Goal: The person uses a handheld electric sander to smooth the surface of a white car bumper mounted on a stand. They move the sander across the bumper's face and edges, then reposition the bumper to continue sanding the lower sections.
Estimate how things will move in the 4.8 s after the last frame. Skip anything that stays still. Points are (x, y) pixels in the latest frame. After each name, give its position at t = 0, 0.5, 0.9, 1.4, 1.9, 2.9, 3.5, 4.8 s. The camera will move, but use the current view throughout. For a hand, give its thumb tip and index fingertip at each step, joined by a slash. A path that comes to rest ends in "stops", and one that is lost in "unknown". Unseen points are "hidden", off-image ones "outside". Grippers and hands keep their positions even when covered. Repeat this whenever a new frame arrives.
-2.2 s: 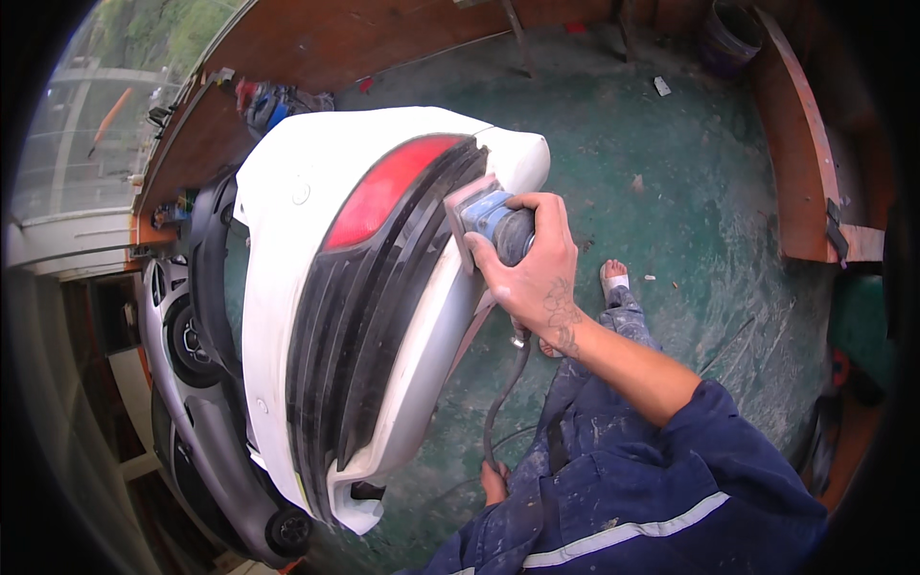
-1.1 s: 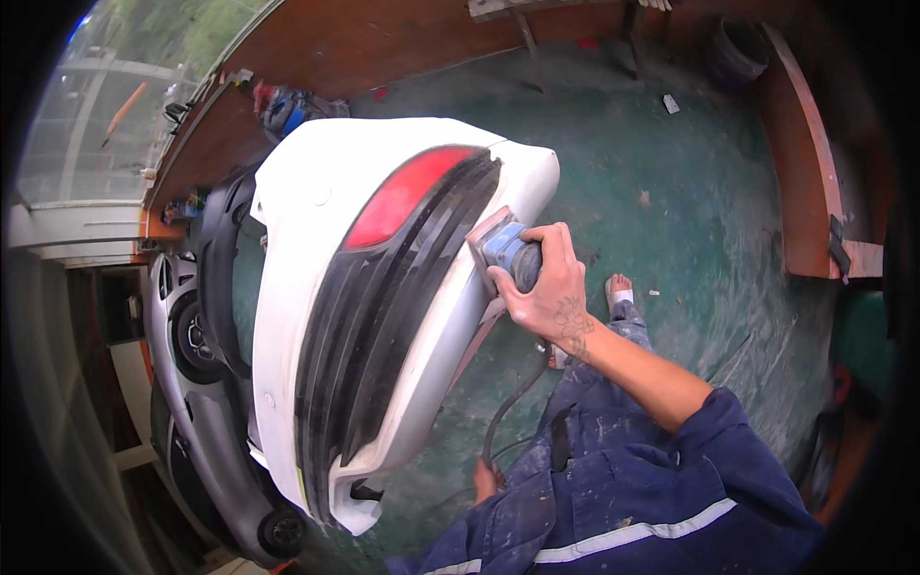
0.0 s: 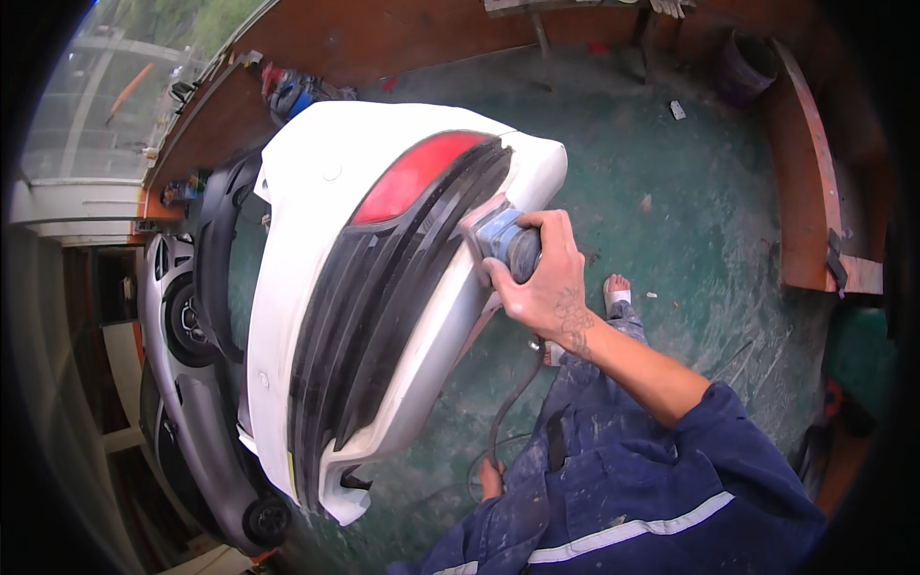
blue and black handheld sander: (502, 241) (441, 361) (517, 233) (500, 242) (546, 187) (544, 185) (555, 158) (559, 148)
left hand: (483, 454)/(499, 467) (476, 456)/(492, 467) (481, 449)/(491, 460) (493, 464)/(510, 479) (503, 477)/(520, 490) (369, 306)/(303, 268) (372, 302)/(306, 255) (369, 301)/(302, 255)
right hand: (493, 267)/(523, 224) (449, 392)/(442, 358) (506, 259)/(536, 217) (496, 282)/(514, 228) (537, 214)/(557, 176) (542, 204)/(558, 169) (549, 168)/(570, 147) (556, 151)/(572, 139)

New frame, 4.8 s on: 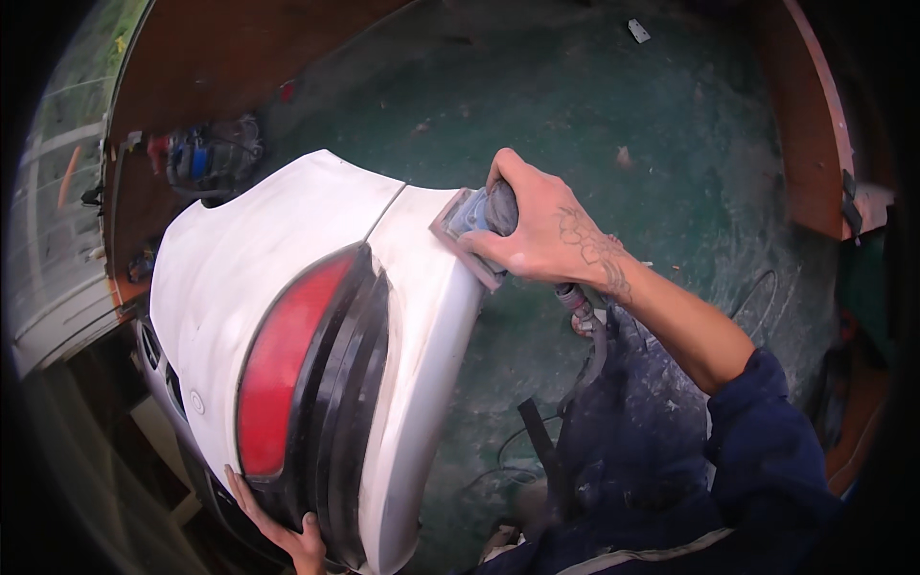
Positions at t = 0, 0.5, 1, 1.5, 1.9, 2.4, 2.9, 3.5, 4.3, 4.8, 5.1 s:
blue and black handheld sander: (477, 223) (450, 262) (467, 227) (455, 205) (485, 349) (484, 233) (496, 224) (473, 373) (490, 307) (468, 391) (498, 288)
left hand: (311, 511)/(233, 478) (311, 513)/(233, 478) (307, 509)/(230, 474) (302, 505)/(229, 471) (302, 507)/(229, 474) (301, 504)/(229, 471) (299, 507)/(227, 473) (299, 506)/(228, 472) (282, 511)/(223, 465) (268, 502)/(220, 461) (269, 502)/(220, 462)
right hand: (473, 237)/(499, 191) (448, 269)/(486, 217) (462, 239)/(497, 197) (440, 215)/(478, 171) (477, 362)/(511, 308) (473, 240)/(506, 197) (486, 221)/(521, 197) (459, 396)/(497, 349) (474, 329)/(513, 291) (456, 405)/(495, 368) (482, 305)/(519, 278)

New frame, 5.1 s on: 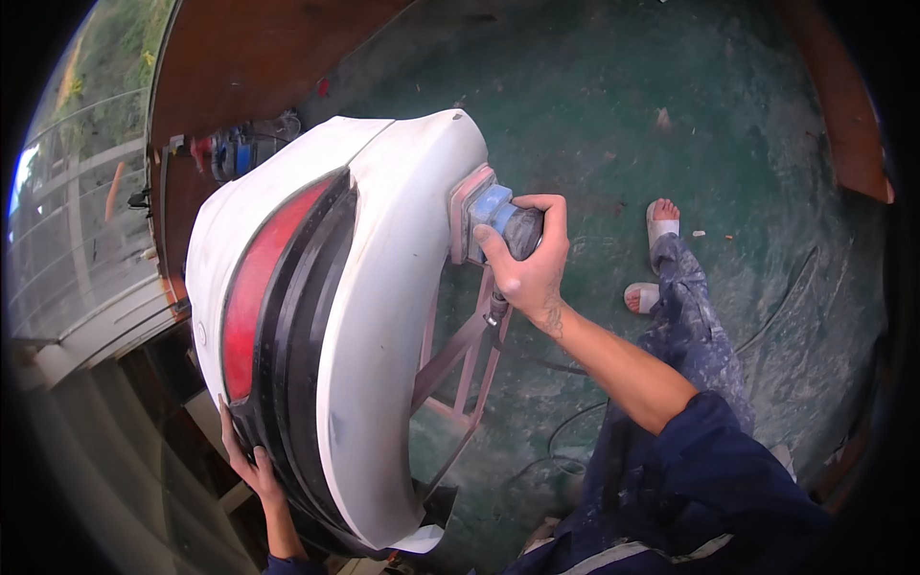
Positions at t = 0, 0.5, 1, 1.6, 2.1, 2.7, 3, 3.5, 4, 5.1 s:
blue and black handheld sander: (493, 220) (478, 262) (488, 248) (495, 216) (454, 295) (410, 224) (411, 241) (413, 325) (370, 288) (374, 356)
right hand: (475, 238)/(517, 209) (458, 277)/(511, 242) (458, 275)/(511, 244) (487, 200)/(520, 202) (437, 298)/(485, 273) (404, 253)/(441, 185) (402, 271)/(437, 203) (411, 352)/(435, 279) (369, 338)/(390, 247) (389, 402)/(379, 316)

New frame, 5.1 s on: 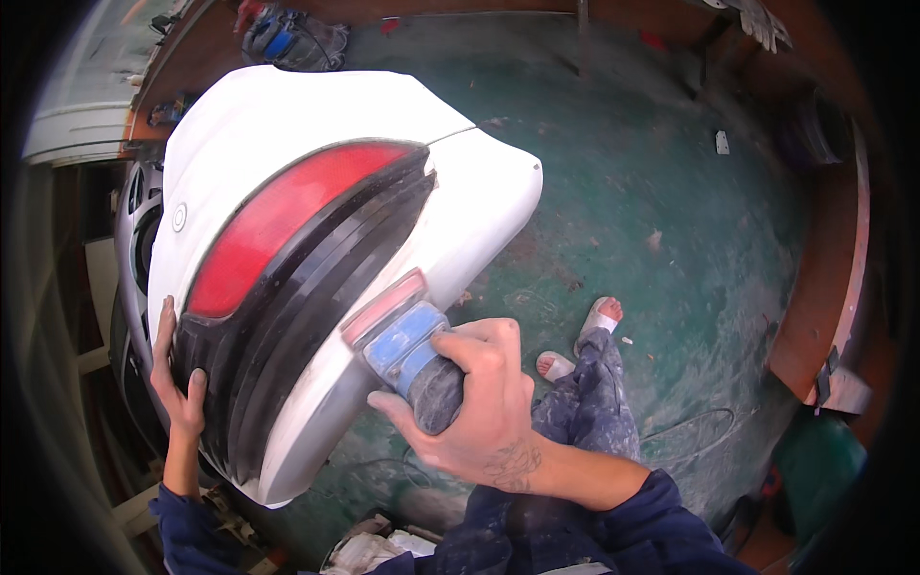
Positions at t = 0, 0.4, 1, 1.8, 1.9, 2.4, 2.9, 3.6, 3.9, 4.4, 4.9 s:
blue and black handheld sander: (407, 352) (507, 227) (450, 274) (436, 301) (384, 375) (477, 284) (474, 311) (474, 257) (461, 303) (472, 245) (417, 310)
right hand: (391, 393)/(444, 326) (477, 248)/(538, 209) (424, 300)/(496, 244) (420, 342)/(479, 283) (387, 417)/(422, 359) (462, 317)/(515, 256) (460, 338)/(511, 284) (455, 292)/(509, 243) (446, 326)/(503, 273) (457, 261)/(517, 215) (418, 360)/(455, 284)

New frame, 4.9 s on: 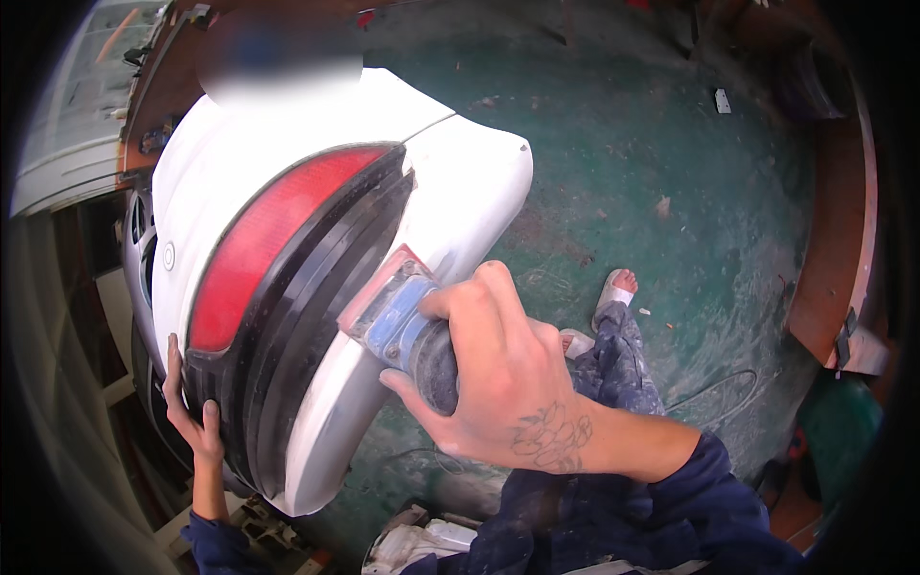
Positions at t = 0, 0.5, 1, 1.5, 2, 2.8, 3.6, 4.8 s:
blue and black handheld sander: (407, 325) (440, 214) (440, 216) (491, 182) (477, 196) (471, 186) (490, 184) (489, 216)
right hand: (415, 374)/(442, 295) (444, 224)/(465, 161) (446, 247)/(474, 180) (473, 216)/(520, 166) (459, 213)/(514, 165) (448, 211)/(509, 156) (473, 208)/(527, 164) (469, 237)/(525, 189)

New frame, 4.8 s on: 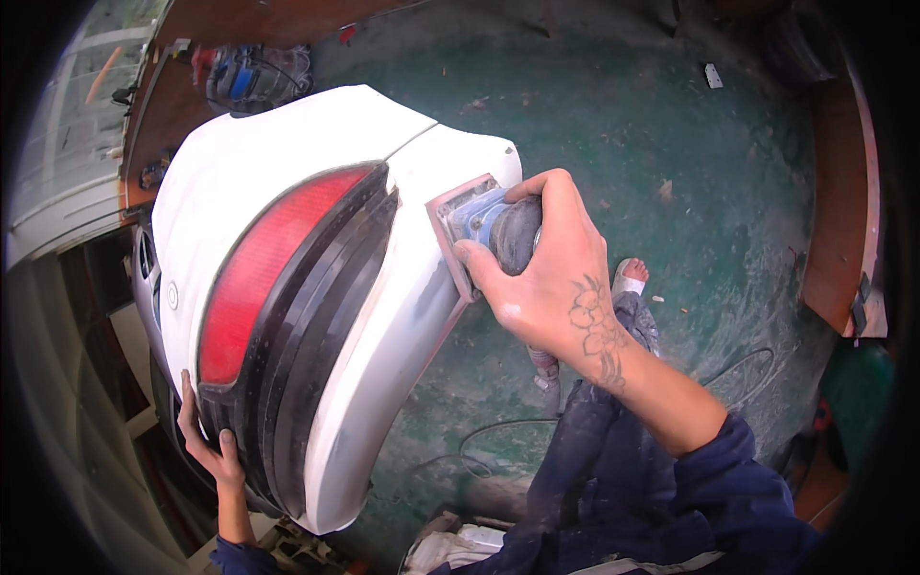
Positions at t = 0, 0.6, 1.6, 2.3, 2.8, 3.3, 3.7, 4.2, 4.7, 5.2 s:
blue and black handheld sander: (484, 230) (452, 240) (483, 222) (470, 222) (457, 195) (443, 219) (484, 205) (490, 218) (463, 214) (412, 285)
right hand: (467, 254)/(520, 198) (435, 258)/(490, 199) (482, 249)/(521, 188) (475, 243)/(511, 182) (451, 206)/(498, 155) (443, 236)/(491, 177) (475, 223)/(517, 168) (487, 235)/(526, 180) (464, 222)/(506, 171) (422, 333)/(450, 257)

